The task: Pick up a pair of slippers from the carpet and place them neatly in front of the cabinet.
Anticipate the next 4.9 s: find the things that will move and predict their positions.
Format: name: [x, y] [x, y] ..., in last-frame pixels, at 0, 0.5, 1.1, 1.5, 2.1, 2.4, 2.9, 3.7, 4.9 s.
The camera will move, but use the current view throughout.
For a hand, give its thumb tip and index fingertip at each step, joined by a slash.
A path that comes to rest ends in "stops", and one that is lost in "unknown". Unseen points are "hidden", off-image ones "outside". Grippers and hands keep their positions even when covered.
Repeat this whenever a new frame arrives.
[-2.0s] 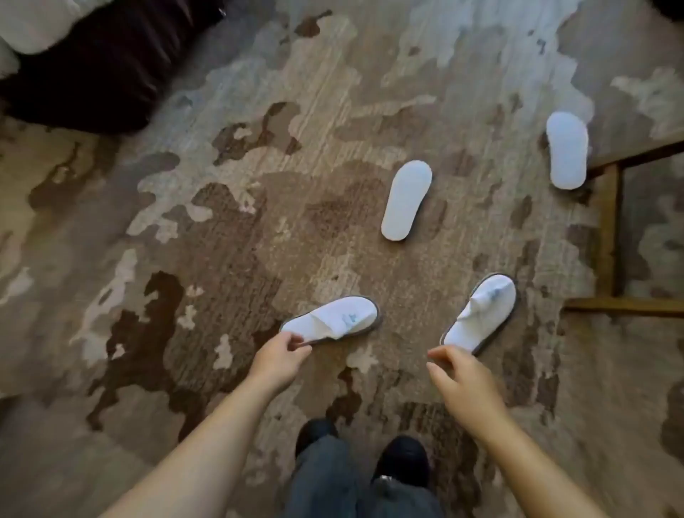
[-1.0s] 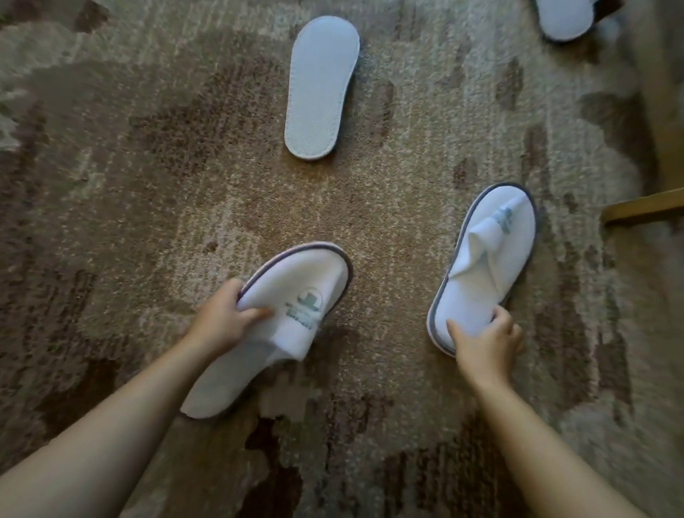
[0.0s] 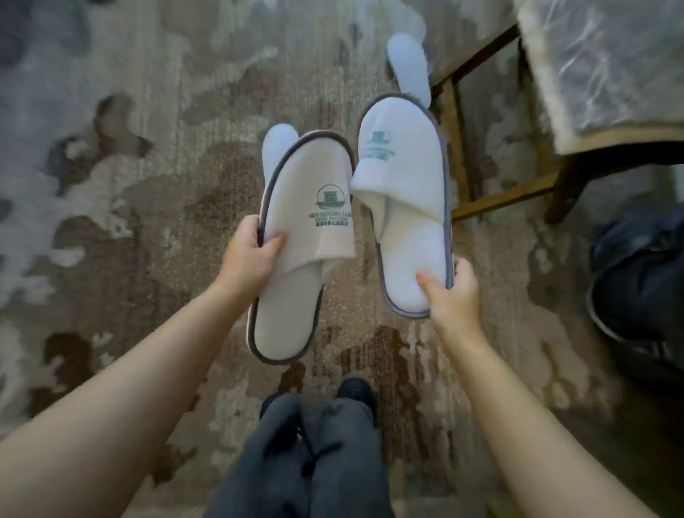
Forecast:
white slipper with green logo: [301, 246] outside hidden hidden hidden hidden outside outside outside
white slipper with green logo: [404, 205] hidden hidden hidden hidden hidden outside outside outside

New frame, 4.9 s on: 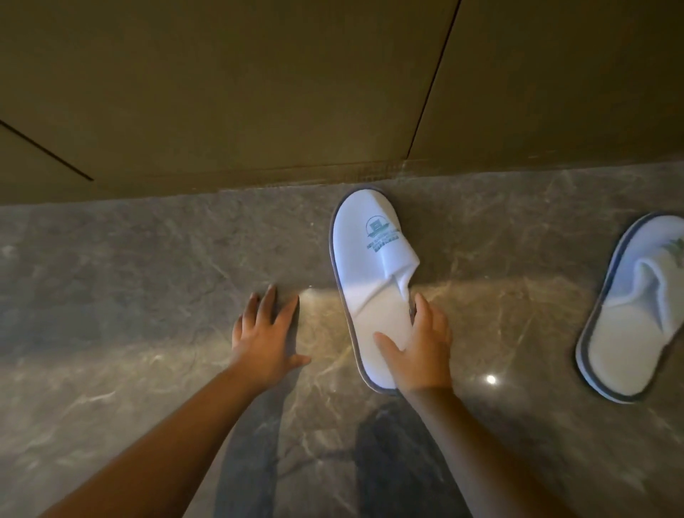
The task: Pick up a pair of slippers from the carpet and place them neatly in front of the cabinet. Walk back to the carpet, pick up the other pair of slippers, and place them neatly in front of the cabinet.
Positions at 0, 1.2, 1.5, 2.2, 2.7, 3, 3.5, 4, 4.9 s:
white slipper with green logo: [374, 286] [361, 271] stops
white slipper with green logo: [636, 308] [636, 308] [645, 302] [481, 285] [468, 271] [463, 269] [506, 262] [506, 262] hidden
left hand: [310, 353]/[291, 288] [392, 354]/[385, 291] [387, 358]/[382, 292] [391, 356]/[384, 291] [388, 363]/[383, 294] [389, 364]/[383, 295] [387, 353]/[364, 299] unknown
right hand: [372, 328]/[413, 293] [514, 365]/[574, 338] [555, 354]/[641, 356] [460, 373]/[522, 333] [446, 348]/[499, 306] [443, 345]/[495, 303] [514, 327]/[528, 291] unknown

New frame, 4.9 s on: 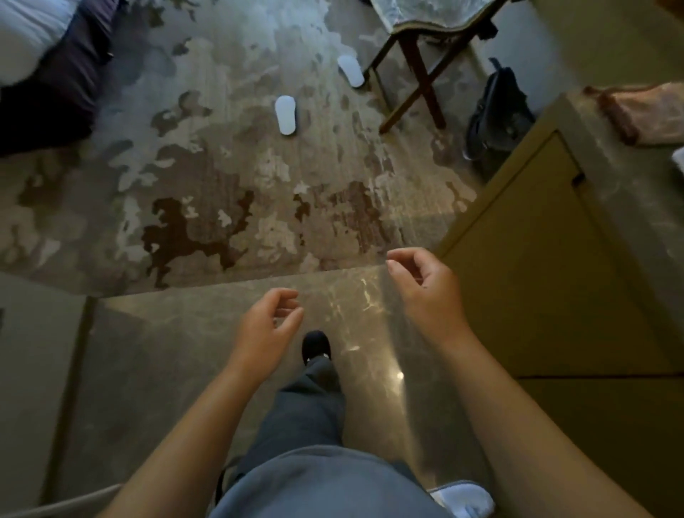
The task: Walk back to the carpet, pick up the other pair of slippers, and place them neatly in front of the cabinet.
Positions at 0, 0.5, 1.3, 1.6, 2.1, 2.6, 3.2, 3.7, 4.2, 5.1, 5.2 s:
white slipper with folded upper: [285, 114] [285, 114] [285, 114] [285, 114] [285, 114] [288, 114] [314, 75] [318, 73] [293, 2] outside outside
white slipper with green logo: [351, 70] [351, 70] [351, 70] [351, 70] [351, 70] [351, 70] [351, 70] [349, 71] [318, 26] outside outside
left hand: [301, 308]/[302, 290] [305, 67]/[306, 64] outside outside [276, 66]/[270, 69] [286, 116]/[279, 116] [315, 76]/[311, 74] [318, 75]/[315, 71] [291, 9]/[287, 3] outside outside
right hand: [388, 257]/[382, 250] [393, 118]/[389, 114] outside outside [305, 41]/[305, 43] [310, 97]/[310, 98] [342, 82]/[351, 77] [348, 83]/[359, 81] [321, 14]/[324, 13] outside outside

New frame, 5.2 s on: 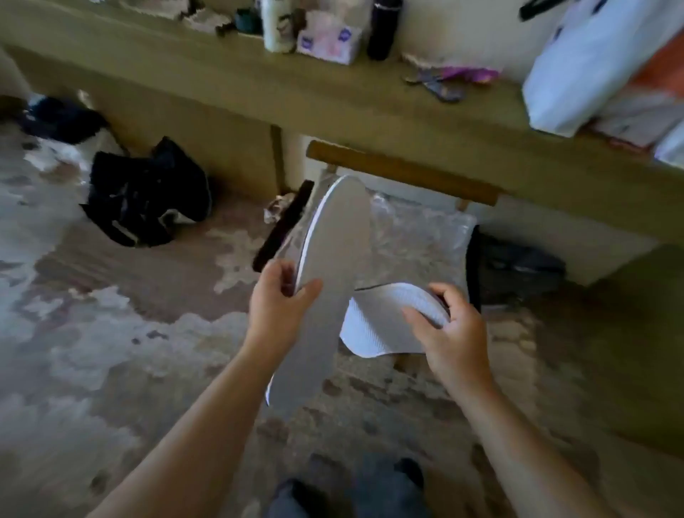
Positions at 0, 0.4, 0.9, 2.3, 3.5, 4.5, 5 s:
white slipper with folded upper: [321, 290] outside hidden hidden outside outside outside
white slipper with green logo: [390, 319] outside hidden hidden outside outside outside
left hand: [318, 278]/[305, 275] outside outside unknown
right hand: [399, 305]/[410, 304] outside unknown

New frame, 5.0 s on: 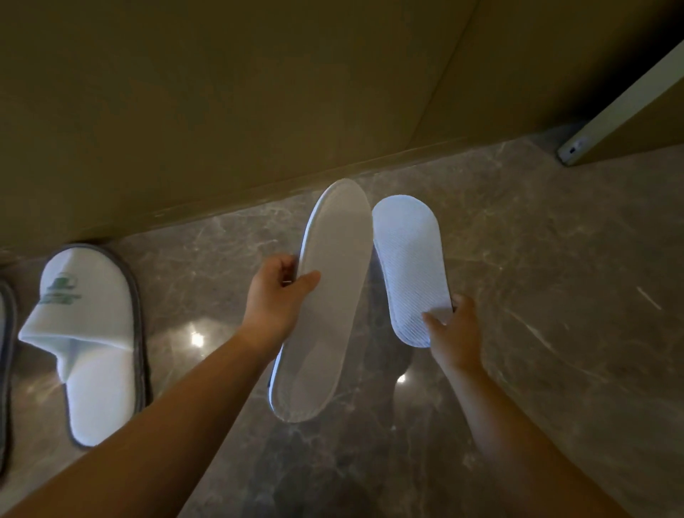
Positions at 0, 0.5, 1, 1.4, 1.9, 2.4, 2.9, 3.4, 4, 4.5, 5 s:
white slipper with folded upper: [323, 301] [323, 297] [296, 282] [315, 280] [319, 277] [328, 265] [328, 265] [328, 265] [328, 265] [328, 265] [324, 261]
white slipper with green logo: [413, 270] [408, 269] [408, 269] [408, 269] [408, 269] [408, 269] [378, 237] [279, 280] [195, 317] [206, 306] [206, 304]
left hand: [316, 269]/[310, 263] [315, 277]/[329, 273] [292, 314]/[294, 298] [258, 327]/[230, 295] [255, 363]/[233, 308] [266, 356]/[245, 307] [329, 322]/[311, 286] [286, 329]/[268, 310] [229, 387]/[177, 332] [243, 396]/[223, 335] [245, 394]/[224, 333]
right hand: [422, 310]/[444, 295] [297, 301]/[345, 257] [319, 271]/[305, 269] [323, 295]/[332, 282] [294, 347]/[337, 294] [351, 318]/[392, 283] [381, 306]/[400, 278] [311, 337]/[308, 324] [271, 372]/[275, 326] [273, 374]/[275, 330] [307, 334]/[332, 287]

